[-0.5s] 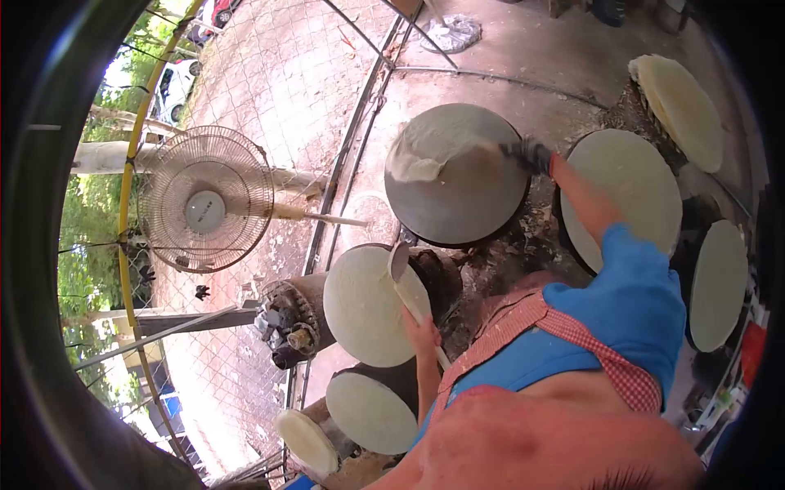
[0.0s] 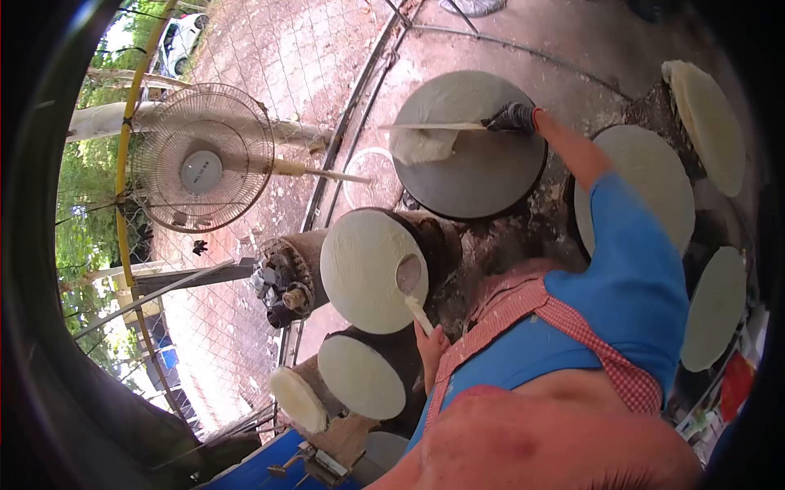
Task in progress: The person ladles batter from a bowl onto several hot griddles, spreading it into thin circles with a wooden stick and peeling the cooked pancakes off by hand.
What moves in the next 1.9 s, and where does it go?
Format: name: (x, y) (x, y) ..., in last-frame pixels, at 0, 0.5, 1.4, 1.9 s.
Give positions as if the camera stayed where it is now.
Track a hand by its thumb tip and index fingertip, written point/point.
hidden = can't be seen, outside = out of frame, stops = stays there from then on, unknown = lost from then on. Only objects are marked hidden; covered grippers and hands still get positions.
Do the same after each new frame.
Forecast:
long wooden spreading stick: (442, 126) (452, 153) (483, 171) (446, 225)
metal ladle with pale handle: (415, 306) (413, 324) (406, 338) (390, 346)
left hand: (439, 327)/(418, 313) (439, 340)/(417, 330) (432, 355)/(412, 344) (404, 364)/(391, 345)
right hand: (494, 124)/(494, 128) (509, 130)/(507, 132) (539, 126)/(536, 125) (491, 267)/(492, 251)

